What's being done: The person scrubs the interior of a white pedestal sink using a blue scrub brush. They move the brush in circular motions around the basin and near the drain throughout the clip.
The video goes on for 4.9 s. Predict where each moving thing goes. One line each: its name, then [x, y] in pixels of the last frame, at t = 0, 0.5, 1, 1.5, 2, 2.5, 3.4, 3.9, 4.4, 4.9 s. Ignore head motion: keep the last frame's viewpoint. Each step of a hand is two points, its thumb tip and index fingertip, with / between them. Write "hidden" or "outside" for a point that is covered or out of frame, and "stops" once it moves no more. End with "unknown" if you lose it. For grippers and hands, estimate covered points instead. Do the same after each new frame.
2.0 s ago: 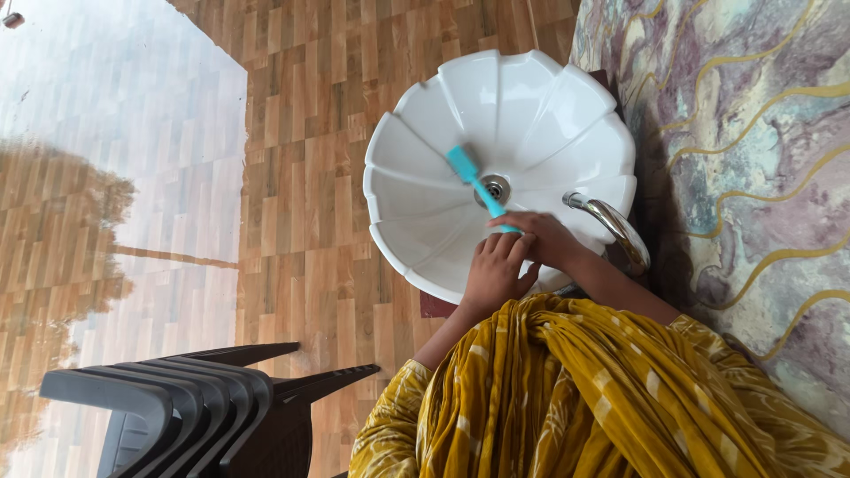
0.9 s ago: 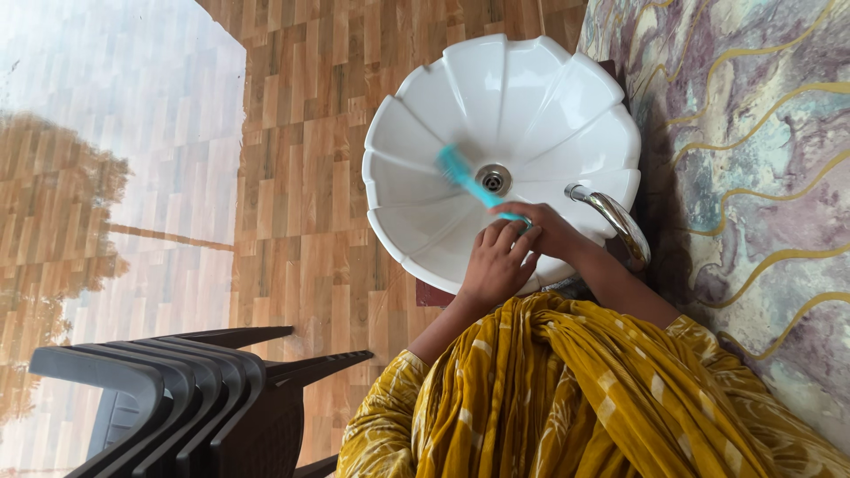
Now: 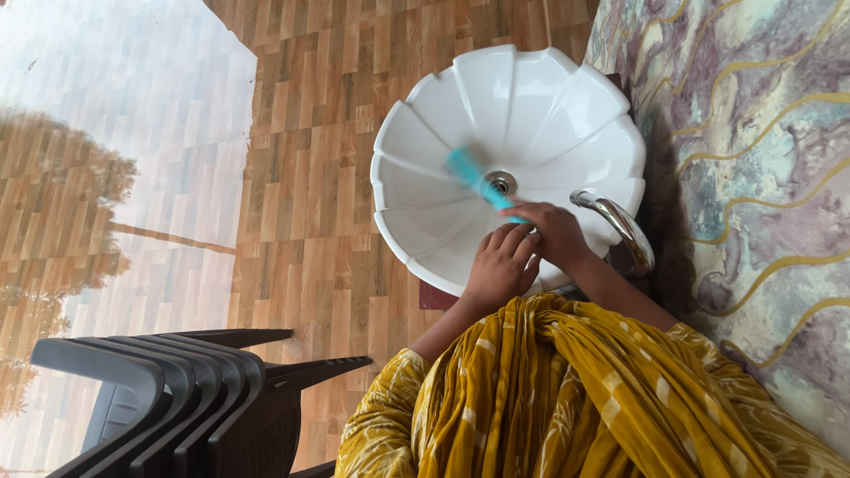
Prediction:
turquoise scrub brush: [487, 190] [481, 198] [536, 166] [523, 174] [573, 157] [528, 200] [507, 215] [490, 174] [475, 188] [454, 202]
left hand: [536, 258]/[537, 235] [537, 265]/[541, 236] [534, 264]/[539, 240] [535, 268]/[539, 242] [537, 270]/[533, 246] [536, 272]/[539, 249] [542, 272]/[543, 247] [509, 266]/[505, 233] [508, 281]/[509, 245] [513, 282]/[513, 248]
right hand: [520, 231]/[505, 212] [512, 236]/[499, 219] [529, 228]/[526, 212] [516, 242]/[517, 232] [529, 244]/[530, 233] [518, 257]/[516, 240] [518, 253]/[508, 235] [497, 213]/[504, 196] [488, 225]/[497, 204] [498, 265]/[489, 242]

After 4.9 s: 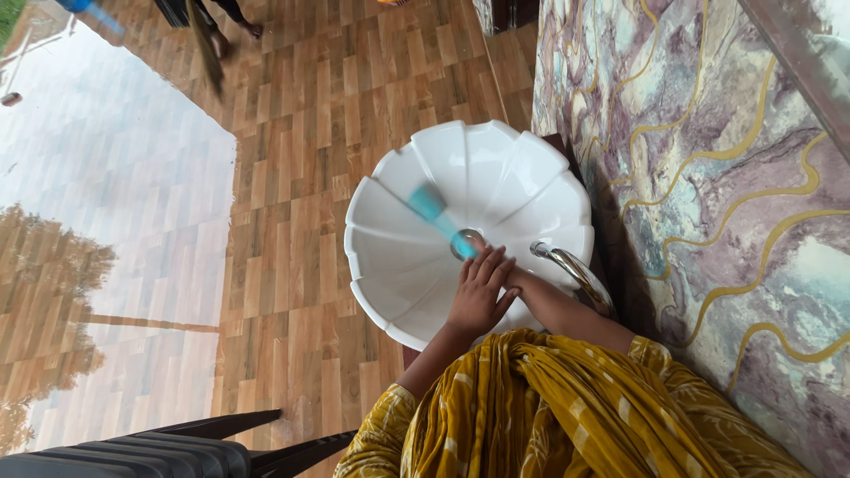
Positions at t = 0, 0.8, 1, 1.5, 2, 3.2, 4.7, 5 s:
turquoise scrub brush: [448, 227] [492, 186] [448, 230] [435, 247] [438, 252] [446, 242] [432, 189] [397, 231]
left hand: [517, 290]/[511, 258] [526, 283]/[524, 249] [525, 284]/[522, 252] [527, 290]/[524, 257] [536, 291]/[532, 260] [527, 297]/[534, 263] [420, 267]/[424, 231] [420, 260]/[418, 223]
right hand: [499, 280]/[485, 261] [487, 233]/[496, 202] [510, 278]/[507, 246] [511, 275]/[505, 252] [497, 254]/[491, 235] [509, 267]/[500, 256] [465, 229]/[474, 204] [423, 265]/[437, 239]

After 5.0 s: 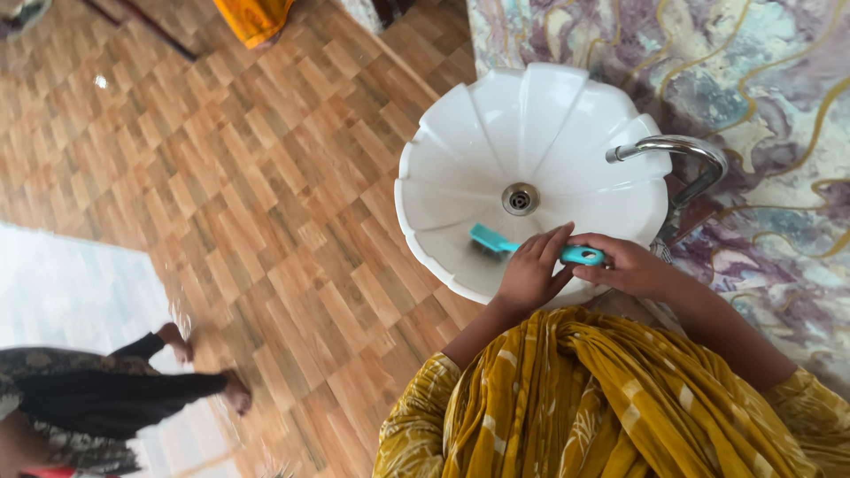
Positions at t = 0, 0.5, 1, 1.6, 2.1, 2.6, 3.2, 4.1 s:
turquoise scrub brush: [529, 248] [587, 232] [598, 265] [616, 240] [542, 266] [549, 251] [549, 246] [482, 255]
left hand: [574, 267]/[570, 221] [623, 272]/[638, 232] [678, 283]/[680, 242] [654, 301]/[673, 272] [575, 332]/[595, 312] [540, 341]/[550, 331] [511, 353]/[529, 328] [459, 336]/[473, 319]
right hand: [579, 272]/[568, 247] [608, 260]/[613, 241] [649, 252]/[639, 247] [644, 273]/[638, 257] [573, 306]/[574, 287] [546, 315]/[552, 293] [531, 309]/[534, 284] [477, 299]/[480, 283]

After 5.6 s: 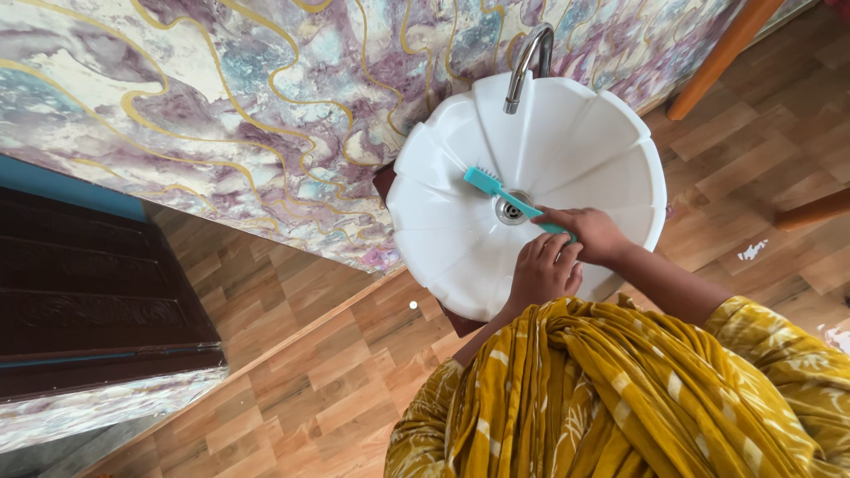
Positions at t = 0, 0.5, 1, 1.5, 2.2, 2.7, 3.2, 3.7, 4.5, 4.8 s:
turquoise scrub brush: [515, 203] [529, 179] [534, 186] [542, 203] [556, 205] [558, 207] [557, 207] [557, 179] [555, 224] [565, 243]
left hand: [578, 267]/[577, 244] [576, 263]/[575, 239] [579, 262]/[580, 240] [588, 261]/[591, 243] [610, 247]/[613, 230] [610, 244]/[618, 225] [613, 248]/[617, 228] [609, 242]/[609, 226] [628, 252]/[632, 235] [630, 241]/[648, 237]
right hand: [553, 243]/[536, 220] [551, 225]/[546, 205] [552, 227]/[546, 208] [569, 236]/[553, 217] [587, 227]/[566, 212] [590, 227]/[569, 210] [589, 227]/[564, 205] [591, 217]/[572, 201] [602, 242]/[579, 228] [618, 251]/[592, 240]

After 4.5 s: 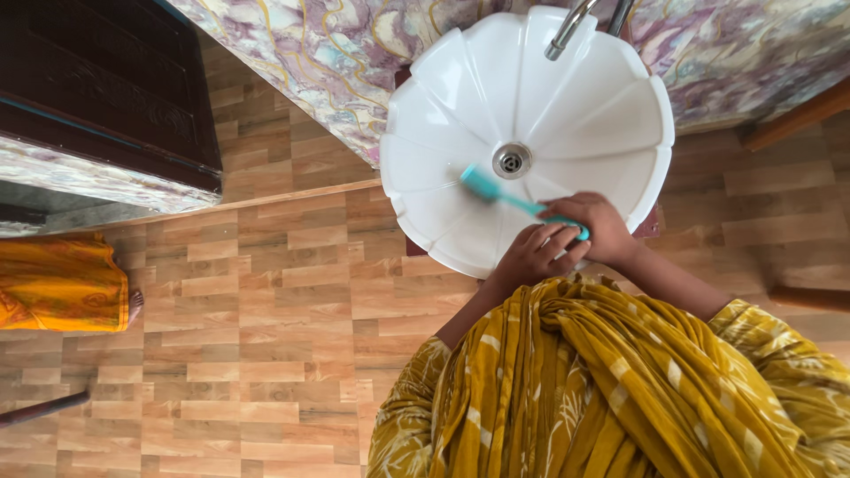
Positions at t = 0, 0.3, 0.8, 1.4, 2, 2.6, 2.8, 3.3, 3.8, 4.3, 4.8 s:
turquoise scrub brush: [521, 203] [518, 225] [546, 192] [532, 210] [527, 200] [555, 160] [513, 203] [489, 190] [479, 153] [471, 153] [483, 146]
left hand: [577, 258]/[585, 243] [581, 248]/[595, 250] [574, 256]/[590, 241] [565, 245]/[581, 229] [563, 248]/[571, 229] [557, 245]/[565, 220] [559, 251]/[563, 231] [522, 250]/[527, 232] [495, 230]/[504, 206] [492, 233]/[495, 200] [505, 243]/[511, 202]
right hand: [556, 238]/[542, 217] [563, 252]/[545, 232] [574, 235]/[564, 211] [564, 235]/[549, 210] [556, 242]/[541, 206] [564, 215]/[558, 194] [549, 239]/[531, 207] [513, 239]/[508, 207] [490, 208]/[487, 174] [479, 205]/[479, 173] [487, 202]/[490, 171]

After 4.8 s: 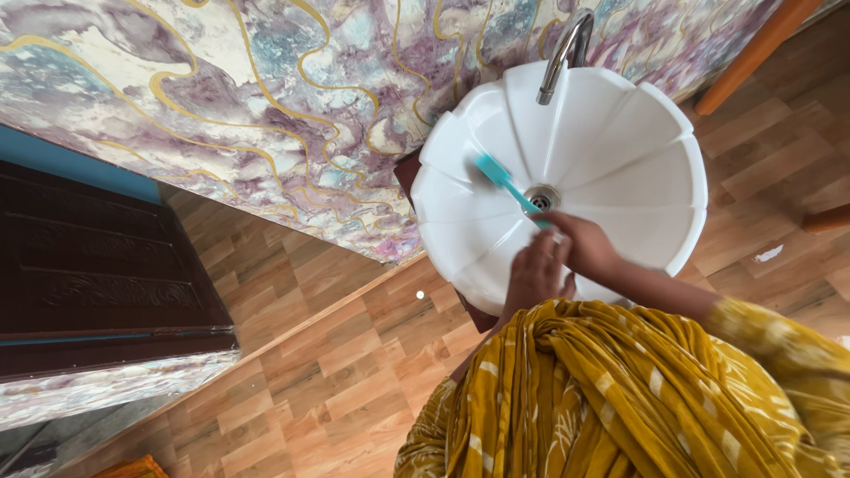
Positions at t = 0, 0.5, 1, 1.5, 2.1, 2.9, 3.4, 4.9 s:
turquoise scrub brush: [518, 195] [523, 217] [522, 214] [536, 227] [559, 218] [519, 162] [534, 148] [603, 138]
left hand: [573, 274]/[565, 235] [571, 291]/[579, 270] [579, 286]/[577, 259] [582, 298]/[592, 276] [576, 292]/[585, 270] [573, 251]/[566, 197] [586, 245]/[580, 190] [634, 252]/[661, 201]
right hand: [542, 242]/[533, 214] [559, 271]/[538, 241] [553, 259]/[533, 233] [567, 277]/[552, 247] [577, 289]/[566, 246] [548, 212]/[542, 181] [566, 215]/[563, 176] [625, 200]/[623, 167]

